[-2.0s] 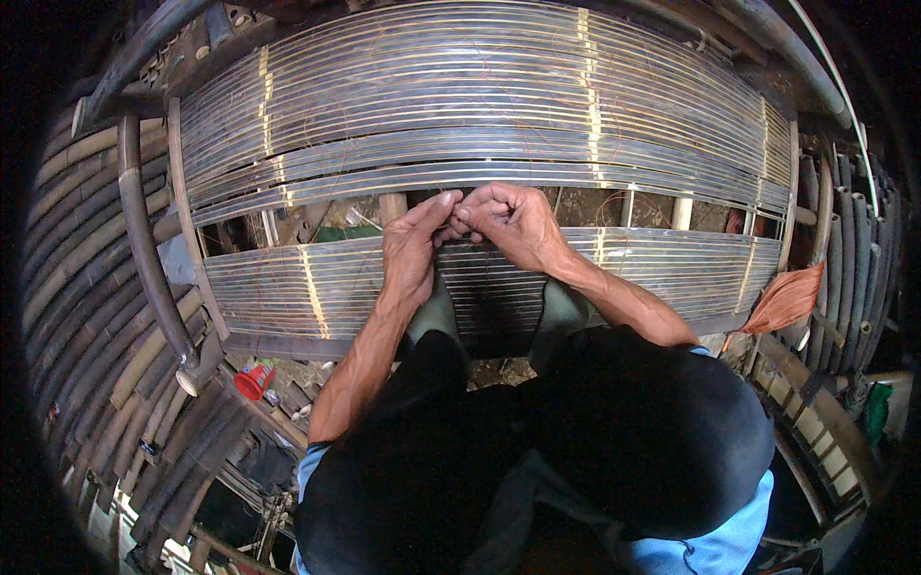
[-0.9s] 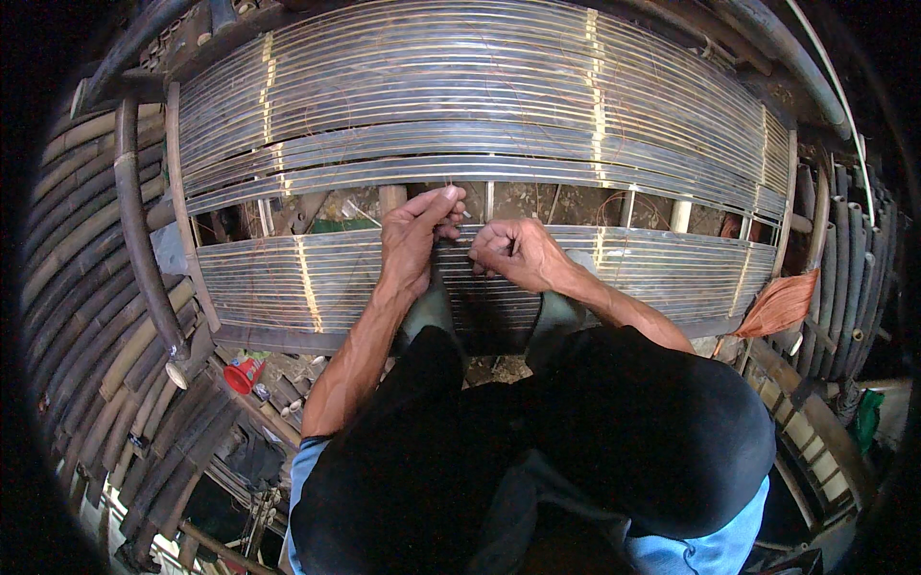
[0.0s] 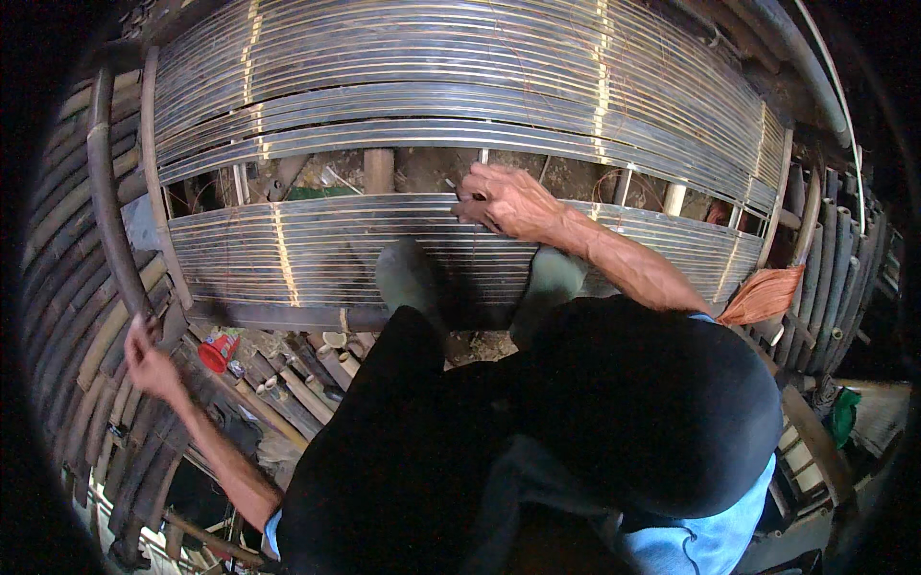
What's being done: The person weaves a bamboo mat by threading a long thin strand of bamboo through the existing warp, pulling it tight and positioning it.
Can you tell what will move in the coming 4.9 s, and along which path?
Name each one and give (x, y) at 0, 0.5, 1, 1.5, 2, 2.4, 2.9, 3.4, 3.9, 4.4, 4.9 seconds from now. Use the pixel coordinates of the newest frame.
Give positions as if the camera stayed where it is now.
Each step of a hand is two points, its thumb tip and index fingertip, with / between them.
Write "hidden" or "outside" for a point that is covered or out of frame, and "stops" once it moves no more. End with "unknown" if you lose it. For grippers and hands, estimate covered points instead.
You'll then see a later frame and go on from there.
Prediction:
thin reddish-brown binding strand: (432, 227) (473, 188) (447, 141) (434, 73) (446, 110) (420, 205) (468, 192) (435, 197) (438, 189) (472, 174) (470, 161)
left hand: (135, 323)/(137, 315) (383, 170)/(388, 168) (431, 128)/(439, 124) (410, 66)/(421, 59) (434, 127)/(449, 129) (337, 176)/(346, 183) (332, 158)/(334, 154) (331, 163)/(332, 158) (409, 188)/(413, 187) (461, 153)/(465, 158) (461, 163)/(464, 165)
right hand: (475, 219)/(461, 210) (476, 164)/(473, 175) (456, 138)/(451, 145) (448, 73)/(441, 83) (447, 55)/(439, 66) (469, 207)/(462, 188) (472, 178)/(466, 175) (476, 190)/(492, 167) (458, 180)/(466, 179) (480, 157)/(479, 156) (479, 147)/(488, 121)

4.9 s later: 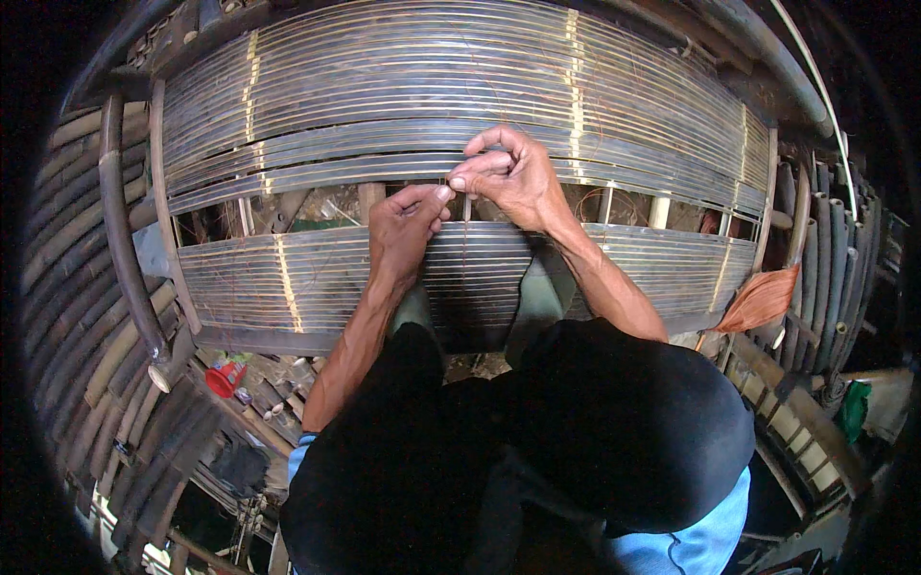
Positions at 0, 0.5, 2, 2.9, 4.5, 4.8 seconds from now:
thin reddish-brown binding strand: (452, 191) (455, 200) (466, 207) (458, 212) (458, 217) (454, 220)
left hand: (444, 193)/(448, 195) (442, 195)/(446, 196) (455, 195)/(453, 172) (451, 209)/(455, 202) (446, 215)/(447, 207) (447, 216)/(455, 222)
right hand: (459, 177)/(466, 153) (460, 195)/(454, 183) (474, 200)/(474, 198) (465, 215)/(467, 218) (465, 217)/(475, 210) (462, 222)/(455, 211)

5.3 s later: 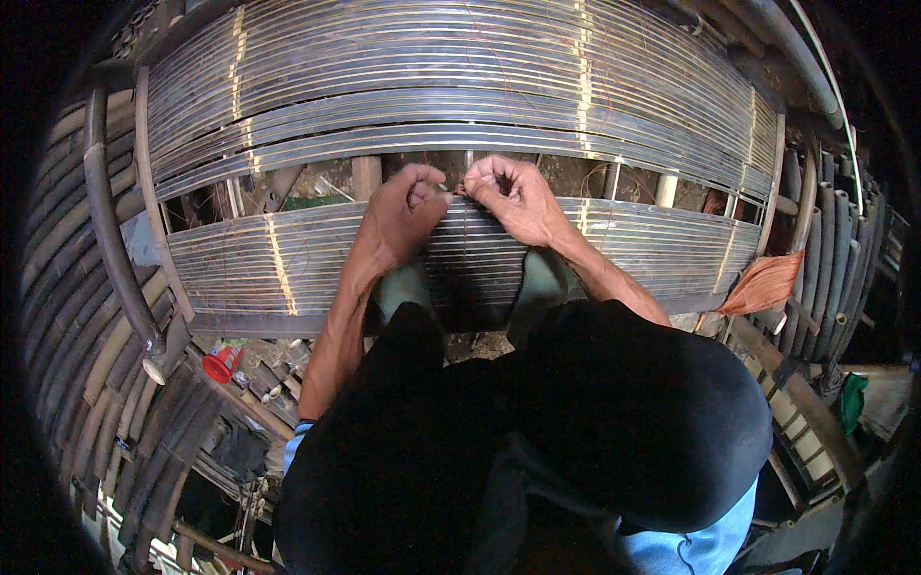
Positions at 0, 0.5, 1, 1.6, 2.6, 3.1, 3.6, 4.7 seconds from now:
left hand: (445, 197)/(441, 193) (411, 165)/(430, 194) (405, 173)/(412, 173) (458, 183)/(461, 178) (466, 179)/(465, 163) (460, 182)/(460, 177) (459, 187)/(462, 173) (455, 189)/(437, 166)
right hand: (470, 188)/(469, 188) (470, 179)/(463, 186) (462, 190)/(464, 183) (477, 161)/(468, 151) (476, 166)/(475, 157) (486, 167)/(475, 164) (473, 186)/(482, 178) (465, 192)/(462, 185)

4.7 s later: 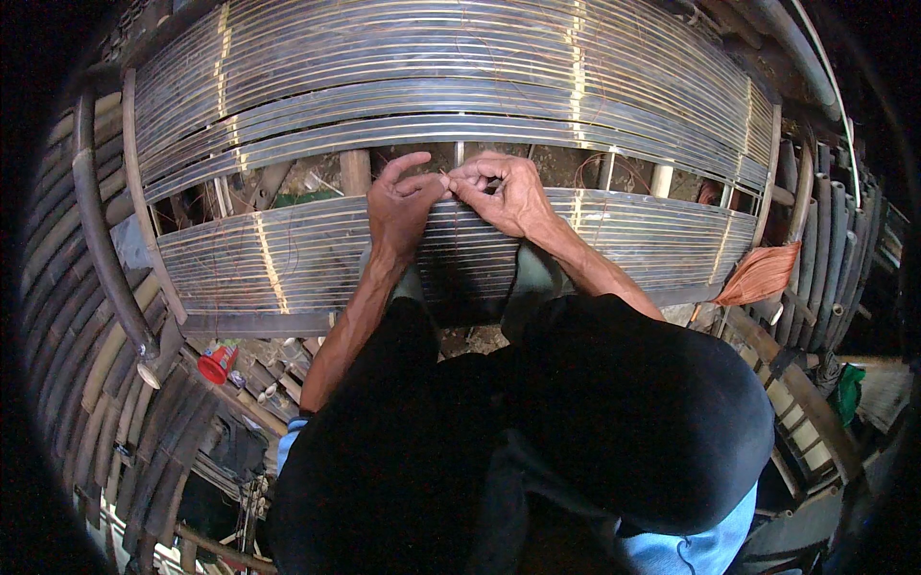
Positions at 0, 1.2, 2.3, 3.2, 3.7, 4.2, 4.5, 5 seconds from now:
thin reddish-brown binding strand: (452, 187) (433, 219) (460, 211) stops
thin reddish-brown binding strand: hidden hidden hidden hidden (543, 121) (602, 147) (659, 118) (698, 144)
left hand: (445, 182)/(427, 159) (362, 180)/(378, 229) (342, 111)/(332, 103) (437, 95)/(429, 91) (486, 115)/(480, 111) (595, 155)/(612, 112) (587, 72)/(574, 78) outside
right hand: (456, 184)/(452, 177) (446, 208)/(439, 200) (559, 184)/(587, 181) (598, 108)/(612, 113) (598, 115)/(605, 119) (611, 142)/(609, 144) (709, 173)/(694, 174) (760, 303)/(745, 305)

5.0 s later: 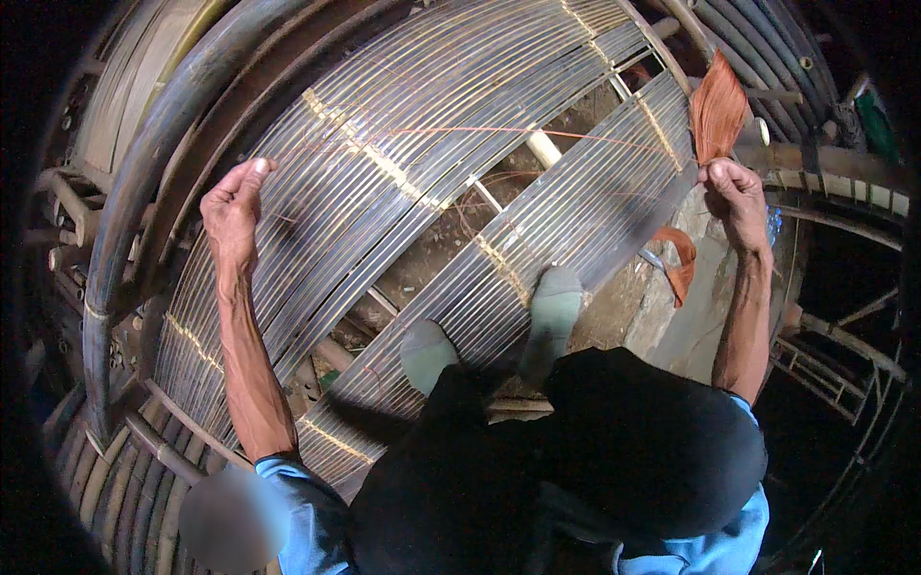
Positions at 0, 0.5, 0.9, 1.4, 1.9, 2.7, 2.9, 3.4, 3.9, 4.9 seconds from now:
thin reddish-brown binding strand: (489, 129) (513, 172) (511, 175) (532, 173) (511, 205) (533, 215) (540, 218) (564, 229) (402, 223) (392, 193)
left hand: (261, 168)/(269, 167) (230, 202)/(234, 200) (218, 192)/(228, 191) (230, 222)/(234, 219) (242, 231)/(241, 229) (151, 240)/(159, 233) (423, 134)/(410, 129) (288, 212)/(295, 226) (177, 217)/(184, 224) (341, 216)/(343, 211)
right hand: (713, 169)/(702, 184) (770, 282)/(766, 284) (775, 250)/(772, 254) (770, 230)/(770, 239) (761, 229)/(763, 232) (723, 216)/(740, 204) (604, 184)/(602, 107) (707, 190)/(689, 204) (738, 286)/(736, 293) (427, 133)/(437, 131)

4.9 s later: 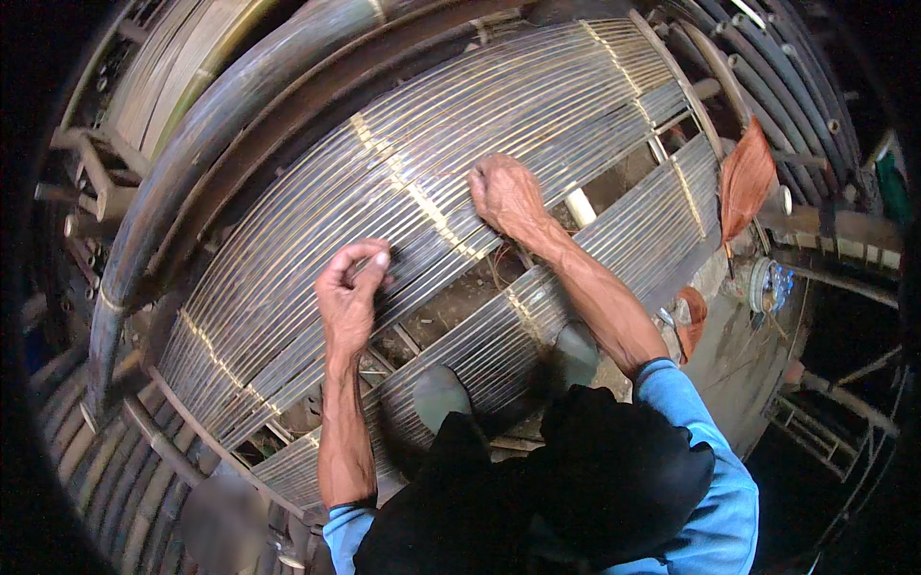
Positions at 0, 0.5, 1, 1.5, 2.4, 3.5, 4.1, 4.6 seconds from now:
thin reddish-brown binding strand: (432, 237) (454, 216) (452, 225) (465, 240) (569, 312) (569, 336) (510, 301) (541, 269)
left hand: (380, 256)/(382, 250) (425, 223)/(423, 222) (416, 239)/(417, 238) (460, 259)/(457, 253) (409, 279)/(409, 273) (447, 304)/(446, 296) (500, 296)/(502, 290) (415, 294)/(417, 289)
right hand: (471, 180)/(480, 178) (484, 192)/(501, 187) (483, 188)/(490, 185) (473, 236)/(484, 230) (736, 347)/(730, 350) (709, 408)/(728, 395) (527, 310)/(516, 289) (674, 247)/(667, 242)

